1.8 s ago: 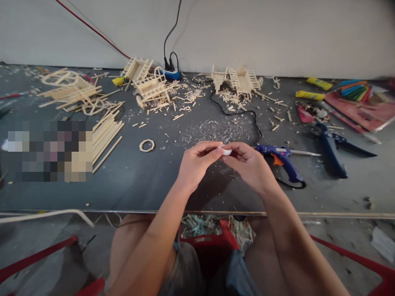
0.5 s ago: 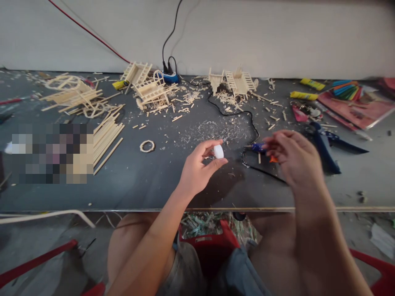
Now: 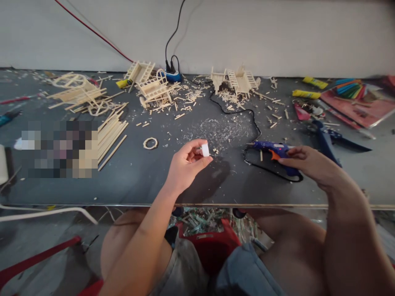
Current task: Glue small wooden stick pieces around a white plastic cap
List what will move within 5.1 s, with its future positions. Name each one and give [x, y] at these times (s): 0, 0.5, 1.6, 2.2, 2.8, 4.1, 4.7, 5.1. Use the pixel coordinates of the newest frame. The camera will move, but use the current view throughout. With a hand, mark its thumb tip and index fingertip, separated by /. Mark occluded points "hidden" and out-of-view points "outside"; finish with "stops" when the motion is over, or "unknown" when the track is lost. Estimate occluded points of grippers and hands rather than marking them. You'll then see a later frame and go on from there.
white plastic cap: [205, 150] [198, 148] [215, 151] [214, 149] [213, 149] [211, 146] [190, 144] [191, 147]
blue hot glue gun: [278, 150] [289, 144] [259, 152] [261, 155] [261, 155] [273, 149] [278, 140] [278, 140]
left hand: [212, 159]/[207, 144] [202, 156]/[198, 143] [220, 159]/[216, 146] [218, 157]/[214, 145] [218, 158]/[214, 145] [215, 154]/[209, 142] [196, 150]/[188, 140] [197, 155]/[189, 142]
right hand: [277, 160]/[284, 154] [280, 158]/[285, 155] [250, 162]/[248, 166] [249, 165]/[252, 172] [249, 167]/[251, 172] [267, 154]/[263, 161] unknown

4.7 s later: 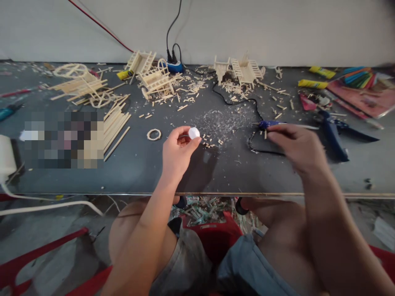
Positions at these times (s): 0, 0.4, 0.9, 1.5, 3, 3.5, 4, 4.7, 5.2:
white plastic cap: [194, 133] [194, 136] [197, 139] [220, 145] [230, 151] [229, 151] [230, 152] [227, 148] [226, 147]
left hand: [200, 140]/[191, 129] [201, 144]/[192, 132] [202, 147]/[196, 134] [223, 153]/[220, 140] [231, 160]/[232, 146] [231, 160]/[232, 146] [231, 160]/[232, 147] [229, 157]/[229, 143] [228, 156]/[227, 141]

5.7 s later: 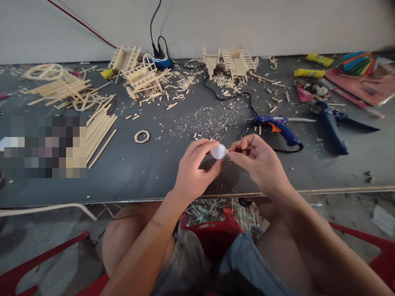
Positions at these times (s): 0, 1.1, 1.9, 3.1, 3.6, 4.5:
left hand: [219, 160]/[220, 146] [219, 160]/[222, 146] [218, 157]/[220, 144] [217, 152]/[218, 144] stops
right hand: [230, 154]/[244, 150] [230, 155]/[246, 150] [232, 151]/[234, 147] [227, 155]/[232, 148] stops

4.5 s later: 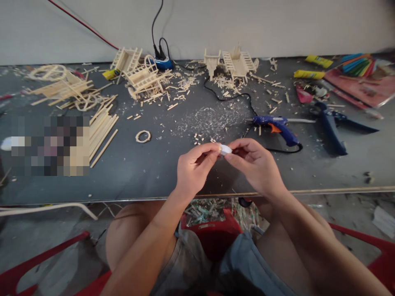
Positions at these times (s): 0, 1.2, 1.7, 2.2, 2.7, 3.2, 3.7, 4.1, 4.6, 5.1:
white plastic cap: [225, 150] [226, 148] [223, 148] [217, 145] [216, 142] [219, 143] [223, 146] [223, 146] [222, 145] [196, 130]
blue hot glue gun: [278, 125] [278, 125] [278, 125] [277, 124] [291, 120] [291, 131] [270, 145] [270, 146] [272, 144] [279, 123]
left hand: [218, 153]/[221, 150] [222, 153]/[220, 141] [224, 151]/[222, 149] [218, 147]/[215, 146] [217, 144]/[215, 144] [219, 143]/[219, 144] [223, 147]/[223, 145] [223, 147]/[222, 145] [222, 146]/[222, 145] [197, 132]/[196, 132]
right hand: [227, 156]/[231, 149] [229, 154]/[233, 148] [247, 140]/[246, 138] [275, 135]/[286, 128] [282, 130]/[280, 133] [276, 148]/[271, 144] [254, 164]/[259, 168] [251, 166]/[258, 171] [260, 162]/[262, 166] [295, 126]/[291, 128]

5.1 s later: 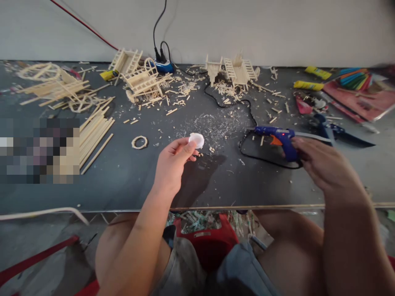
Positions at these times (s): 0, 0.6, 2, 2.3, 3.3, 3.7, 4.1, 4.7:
white plastic cap: [196, 141] [193, 144] [219, 155] [219, 154] [219, 158] [226, 166] stops
left hand: [197, 143]/[196, 142] [194, 146]/[191, 144] [219, 158]/[219, 156] [220, 157]/[219, 155] [222, 160]/[219, 157] [229, 169]/[227, 165] stops
right hand: [296, 140]/[292, 140] [212, 156]/[212, 153] [229, 160]/[226, 161] [227, 160]/[227, 160] [234, 160]/[233, 159] [233, 164]/[233, 164] [233, 167]/[232, 167] [231, 168]/[231, 168]

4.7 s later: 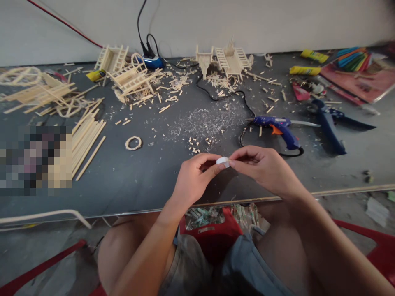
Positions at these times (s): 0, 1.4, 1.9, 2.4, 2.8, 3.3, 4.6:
tiny wooden stick piece: [229, 160] [222, 155] [222, 155] [222, 156] [223, 157] [223, 157] hidden
left hand: [226, 165]/[225, 161] [217, 161]/[219, 152] [217, 161]/[220, 153] [216, 163]/[221, 155] [217, 163]/[222, 156] [216, 163]/[221, 155] [216, 164]/[223, 159]

